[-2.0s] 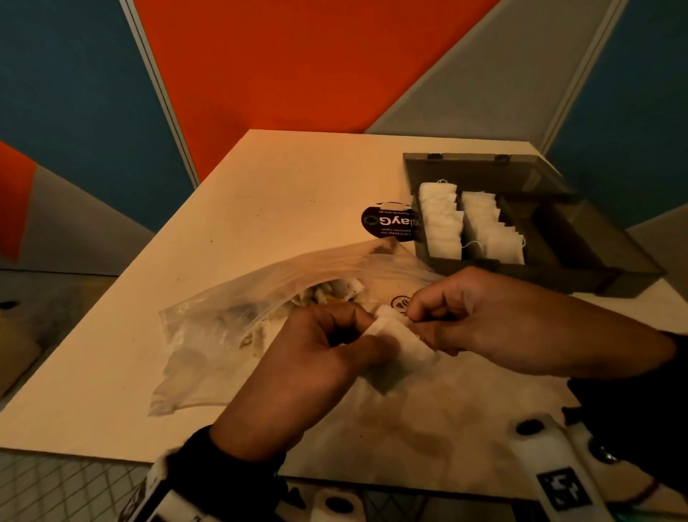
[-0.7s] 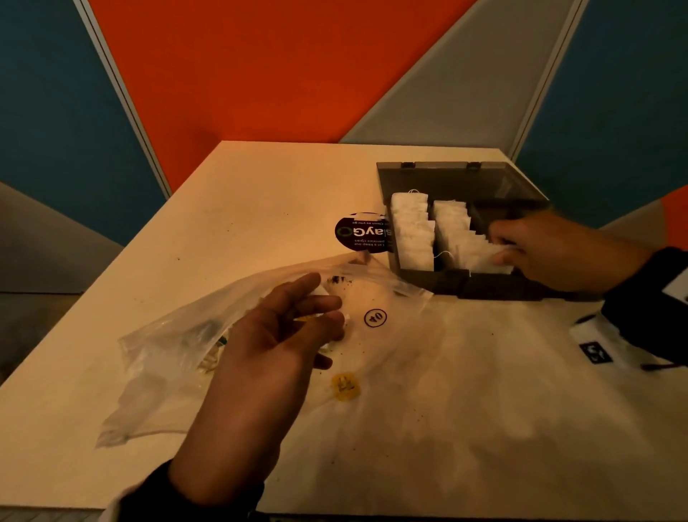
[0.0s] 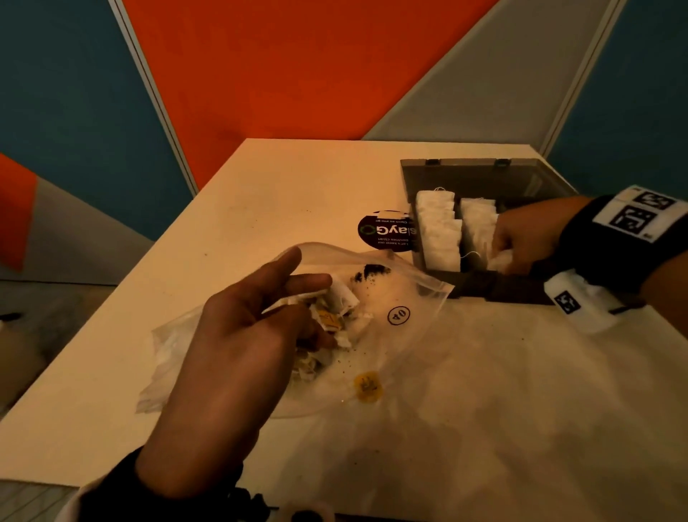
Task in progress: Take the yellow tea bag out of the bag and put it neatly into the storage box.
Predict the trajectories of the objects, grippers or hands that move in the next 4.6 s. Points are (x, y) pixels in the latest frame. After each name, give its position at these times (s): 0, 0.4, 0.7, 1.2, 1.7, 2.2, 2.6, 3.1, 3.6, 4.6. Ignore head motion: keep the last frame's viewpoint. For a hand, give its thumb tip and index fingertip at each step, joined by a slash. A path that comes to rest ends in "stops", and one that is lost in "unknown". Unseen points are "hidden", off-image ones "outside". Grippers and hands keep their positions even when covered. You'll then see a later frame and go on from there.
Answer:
clear plastic zip bag: (323, 323) (316, 331) (303, 337) (290, 343) (300, 351) (225, 339) (225, 339) (225, 339) (225, 339) (228, 330)
white tea bag: hidden hidden hidden hidden (339, 294) (342, 306) (335, 323) (293, 424) (226, 469) (238, 505)
left hand: (306, 324)/(314, 248) (284, 295)/(259, 213) (271, 314)/(281, 260) (283, 274)/(292, 262) (288, 290)/(281, 230) (340, 304)/(339, 275) (332, 284)/(340, 314) (290, 375)/(285, 404) (234, 387)/(268, 367) (234, 405)/(252, 395)
right hand: (501, 272)/(506, 271) (434, 237)/(445, 229) (331, 337)/(329, 346) (325, 296)/(345, 291) (351, 291)/(356, 272) (373, 295)/(360, 278) (342, 290)/(332, 295) (346, 285)/(342, 295) (271, 406)/(229, 368) (307, 284)/(294, 277)

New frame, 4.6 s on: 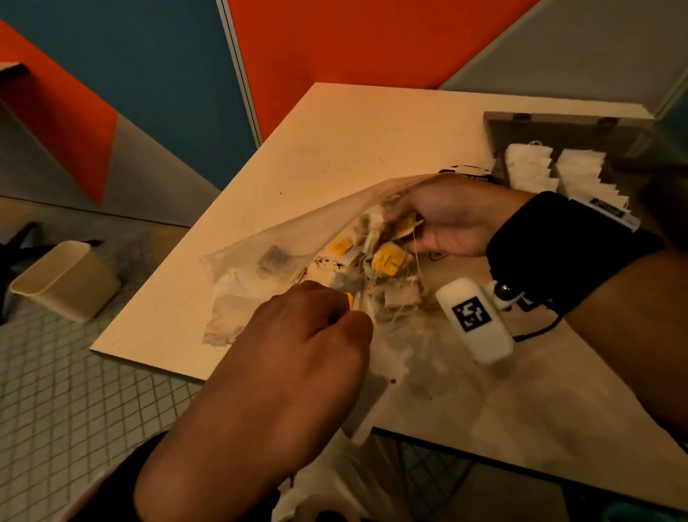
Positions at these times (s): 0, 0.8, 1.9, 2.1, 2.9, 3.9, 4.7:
clear plastic zip bag: (317, 258) (331, 263) (331, 263) (331, 263) (384, 255) (340, 260) (327, 263)
white tea bag: (368, 396) (389, 340) (548, 288) (677, 178) (617, 228) (607, 228) (607, 228)
left hand: (356, 312)/(352, 314) (373, 307)/(376, 320) (452, 309)/(448, 301) (423, 299)/(406, 263) (365, 206)/(361, 155) (334, 241)/(337, 200) (315, 208)/(330, 189)
right hand: (391, 225)/(374, 219) (397, 319)/(386, 276) (537, 283)/(531, 277) (661, 168)/(673, 163) (597, 239)/(602, 233) (346, 312)/(329, 222) (356, 235)/(350, 220)

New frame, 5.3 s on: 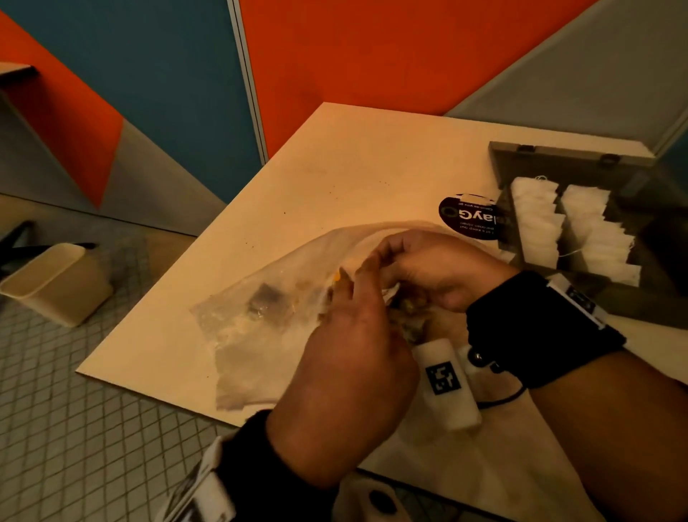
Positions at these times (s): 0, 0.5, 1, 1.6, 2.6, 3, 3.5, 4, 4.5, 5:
yellow-tagged tea bag: hidden hidden (341, 279) (338, 275) (363, 287) (367, 299) (367, 297) (366, 301) (363, 305) (420, 315)
crumpled white tea bag: (389, 291) (365, 285) (360, 284) (366, 279) (367, 265) (369, 258) (368, 260) (364, 264) (352, 262) (372, 277)
left hand: (395, 322)/(391, 238) (356, 276)/(356, 283) (355, 281)/(369, 284) (349, 276)/(361, 277) (355, 258)/(368, 273) (368, 253)/(384, 263) (364, 254)/(381, 266) (373, 249)/(384, 258) (348, 253)/(367, 256) (375, 259)/(378, 282)
right hand: (369, 287)/(365, 272) (387, 271)/(371, 268) (376, 273)/(365, 277) (394, 258)/(392, 257) (391, 262)/(390, 260) (397, 258)/(385, 254) (394, 246)/(376, 261) (384, 259)/(385, 263) (360, 308)/(372, 307) (435, 307)/(434, 304)

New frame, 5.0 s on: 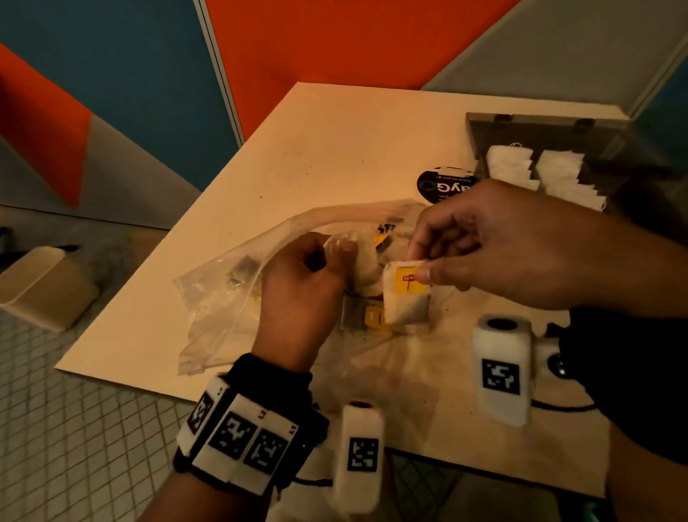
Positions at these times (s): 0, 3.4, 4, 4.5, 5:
clear plastic zip bag: (263, 269) hidden (321, 276) (270, 261) (273, 272)
yellow-tagged tea bag: (406, 292) (607, 180) stops
crumpled white tea bag: (357, 258) (389, 276) hidden hidden hidden

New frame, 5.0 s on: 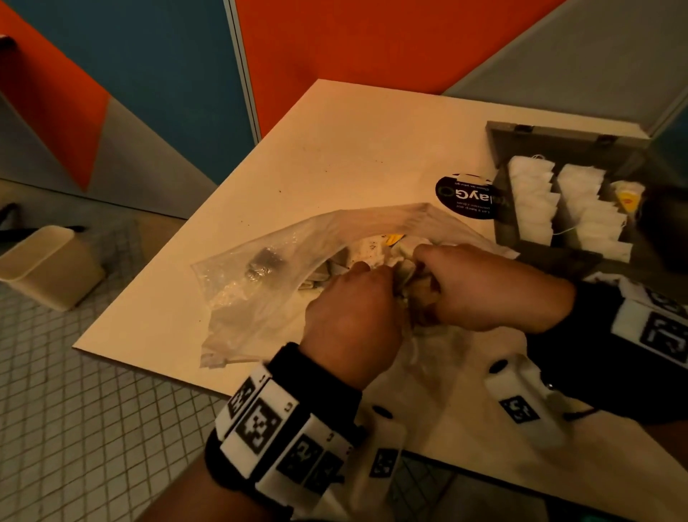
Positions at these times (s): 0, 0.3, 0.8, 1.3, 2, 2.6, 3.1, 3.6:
yellow-tagged tea bag: (393, 309) (397, 303) (375, 280) (394, 298) (374, 280) (372, 279) (399, 287) (412, 290)
yellow-tagged tea bag: hidden hidden hidden hidden (412, 289) (423, 287) (409, 290) (428, 290)
left hand: (393, 306)/(397, 279) (395, 307)/(390, 281) (374, 264)/(367, 282) (404, 293)/(408, 297) (369, 265)/(371, 276) (367, 259)/(367, 282) (397, 277)/(395, 255) (405, 285)/(401, 259)
right hand: (409, 312)/(408, 275) (412, 292)/(410, 274) (416, 265)/(400, 268) (380, 263)/(380, 266) (413, 289)/(399, 279) (418, 284)/(414, 255) (409, 274)/(413, 250) (410, 292)/(408, 248)

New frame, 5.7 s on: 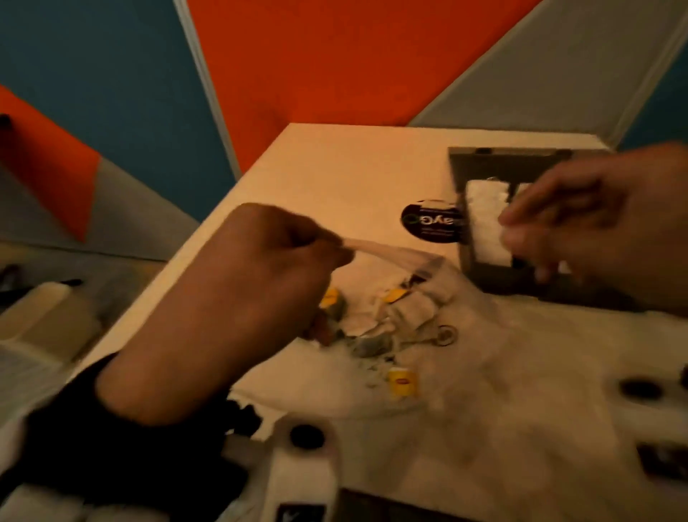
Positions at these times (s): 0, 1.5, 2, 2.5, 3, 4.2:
clear plastic zip bag: (349, 328) (247, 422) (209, 435) (228, 446) (245, 460) (255, 366)
yellow-tagged tea bag: hidden hidden hidden (231, 371) (305, 342) (354, 353)
left hand: (364, 240)/(371, 253) (267, 297)/(294, 308) (238, 287)/(259, 294) (257, 300)/(273, 302) (262, 330)/(276, 299) (380, 332)/(376, 349)
right hand: (492, 244)/(488, 222) (250, 355)/(247, 319) (223, 352)/(224, 330) (230, 378)/(218, 359) (275, 334)/(280, 320) (361, 352)/(356, 338)

